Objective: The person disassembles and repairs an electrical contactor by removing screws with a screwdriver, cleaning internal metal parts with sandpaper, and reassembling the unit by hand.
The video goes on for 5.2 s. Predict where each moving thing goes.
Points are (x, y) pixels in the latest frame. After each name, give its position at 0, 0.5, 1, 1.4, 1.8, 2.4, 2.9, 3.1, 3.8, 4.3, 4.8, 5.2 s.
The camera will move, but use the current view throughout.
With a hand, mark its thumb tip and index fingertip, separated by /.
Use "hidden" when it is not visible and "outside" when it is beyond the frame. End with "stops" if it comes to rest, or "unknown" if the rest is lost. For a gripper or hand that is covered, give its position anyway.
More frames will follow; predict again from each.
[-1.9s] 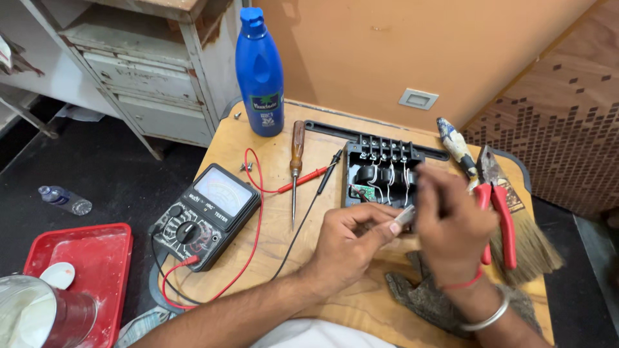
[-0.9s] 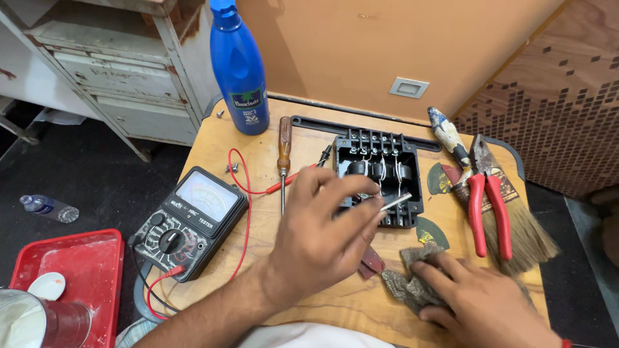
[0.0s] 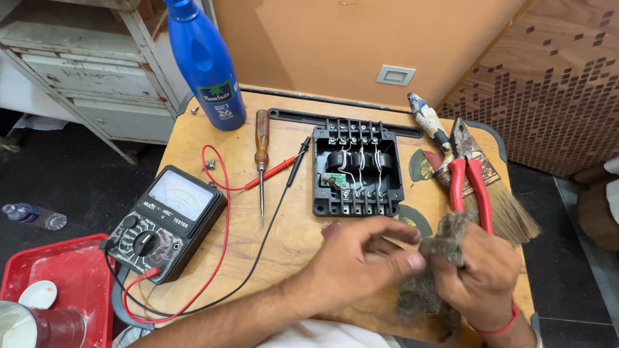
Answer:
small flat metal contact strip: hidden hidden hidden hidden (342, 208) (341, 233) (350, 225) (341, 224) (336, 219) (335, 214) (335, 214) (332, 208)
grey-brown cloth rag: (435, 271) (433, 279) (411, 293) (409, 297) (447, 287) (448, 271) stops
left hand: (420, 264)/(419, 237) (412, 267)/(409, 265) (417, 249)/(417, 240) (400, 263)/(410, 249) (336, 212)/(338, 209) (332, 221)/(328, 229) (336, 222)/(335, 222) (327, 207)/(327, 201) (321, 225)/(315, 194) (319, 229)/(315, 191) (321, 226)/(319, 190) (319, 215)/(318, 189)
right hand: (429, 240)/(434, 238) (455, 247)/(440, 232) (442, 258)/(426, 232) (438, 269)/(419, 240) (468, 250)/(454, 227) (369, 264)/(357, 241) (375, 235)/(367, 239) (363, 235)/(353, 239) (350, 230)/(340, 237) (343, 226)/(335, 234) (346, 224)/(338, 231) (350, 222)/(337, 226)

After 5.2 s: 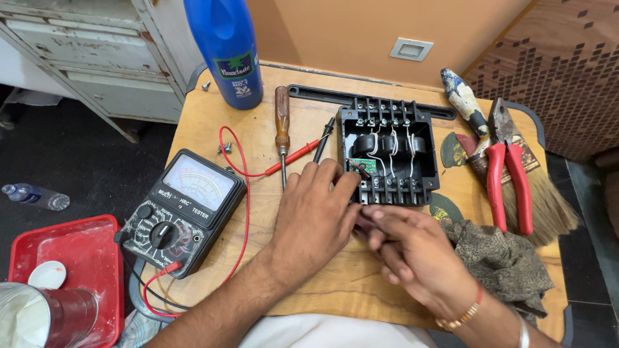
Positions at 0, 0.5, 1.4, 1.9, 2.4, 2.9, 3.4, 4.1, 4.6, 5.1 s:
small terminal screw with washer: (221, 149) (221, 149) (221, 149) (221, 149) (221, 149) (243, 146) (276, 142) (377, 204) (381, 199) (382, 181)
left hand: (355, 208)/(356, 181) (359, 211)/(355, 182) (361, 212)/(362, 167) (362, 216)/(361, 161) (196, 129)/(208, 116) (219, 151)/(222, 138) (267, 157)/(263, 134) (374, 214)/(374, 180) (367, 211)/(370, 197) (371, 191)/(368, 177)
right hand: (384, 215)/(369, 218) (398, 173)/(394, 158) (404, 191)/(375, 167) (416, 196)/(373, 166) (447, 169)/(435, 164) (447, 189)/(433, 182) (454, 204)/(439, 189) (393, 217)/(396, 190) (394, 209)/(393, 181) (393, 193)/(392, 174)

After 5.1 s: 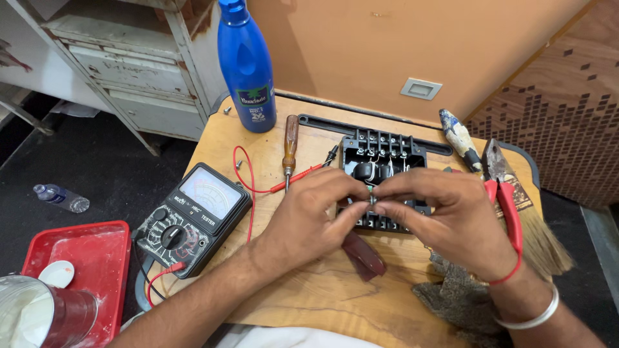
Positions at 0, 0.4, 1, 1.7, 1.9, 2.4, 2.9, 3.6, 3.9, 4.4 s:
left hand: (362, 209)/(359, 196) (358, 208)/(355, 187) (347, 232)/(350, 195) (348, 234)/(343, 193) (352, 233)/(344, 190) (356, 229)/(342, 186) (356, 228)/(346, 190) stops
right hand: (382, 212)/(381, 195) (379, 206)/(377, 195) (370, 204)/(363, 197) (362, 201)/(358, 180) (362, 201)/(360, 175) (367, 194)/(355, 164) (364, 202)/(356, 165) (360, 202)/(375, 174) (362, 199)/(370, 175) (367, 195)/(374, 178)

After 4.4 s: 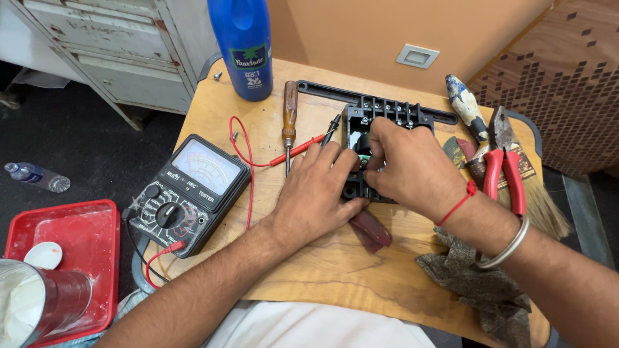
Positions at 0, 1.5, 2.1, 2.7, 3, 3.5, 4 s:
right hand: (374, 172)/(382, 154) (369, 172)/(390, 160) (370, 173)/(392, 153) (372, 176)/(380, 153) (373, 176)/(383, 157) (373, 177)/(387, 157) (369, 177)/(393, 163)

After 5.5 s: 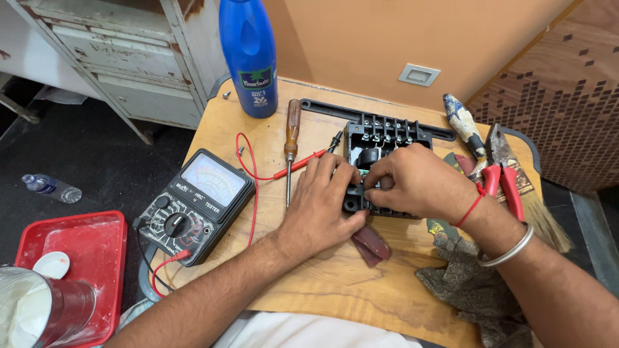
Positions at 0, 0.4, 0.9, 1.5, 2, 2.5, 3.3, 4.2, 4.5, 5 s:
screwdriver with amber handle: (291, 146) (291, 146) (291, 146) (291, 146) (291, 146) (292, 122) (406, 75) (465, 164) (453, 168) (447, 172)
left hand: (361, 214)/(353, 179) (360, 214)/(353, 176) (359, 216)/(353, 174) (360, 215)/(355, 177) (363, 215)/(357, 171) (314, 186)/(306, 165) (341, 223)/(326, 213) (358, 213)/(355, 183) (359, 216)/(356, 185) (359, 219)/(355, 185)
right hand: (373, 196)/(367, 183) (368, 190)/(373, 186) (371, 187)/(371, 182) (384, 179)/(377, 172) (408, 187)/(405, 176) (413, 161)/(411, 150) (402, 69)/(420, 27) (482, 149)/(527, 144) (468, 151)/(504, 143) (462, 155)/(490, 148)

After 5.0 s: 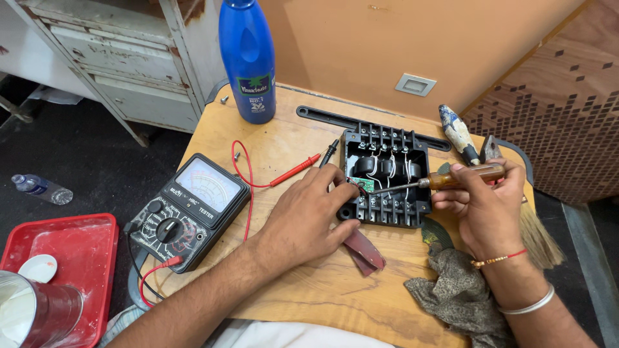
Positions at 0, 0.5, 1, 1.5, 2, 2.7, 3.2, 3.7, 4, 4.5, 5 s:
screwdriver with amber handle: (443, 182) (445, 192) (444, 197) (441, 188) (440, 188) (436, 179) (436, 177) stops
left hand: (354, 228)/(351, 193) (354, 227)/(352, 192) (355, 226)/(352, 191) (357, 222)/(358, 190) (354, 228)/(353, 194) (357, 226)/(357, 194) (358, 224)/(355, 192) (349, 231)/(357, 195) (356, 226)/(358, 196) (356, 212)/(356, 201) (362, 192)/(374, 184)
right hand: (458, 165)/(486, 160) (466, 179)/(489, 178) (473, 188)/(487, 184) (472, 178)/(474, 175) (470, 179)/(486, 169) (466, 166)/(482, 157) (459, 161)/(481, 154) (465, 153)/(478, 155) (475, 151)/(473, 157) (480, 150)/(470, 159) (478, 149)/(467, 157)

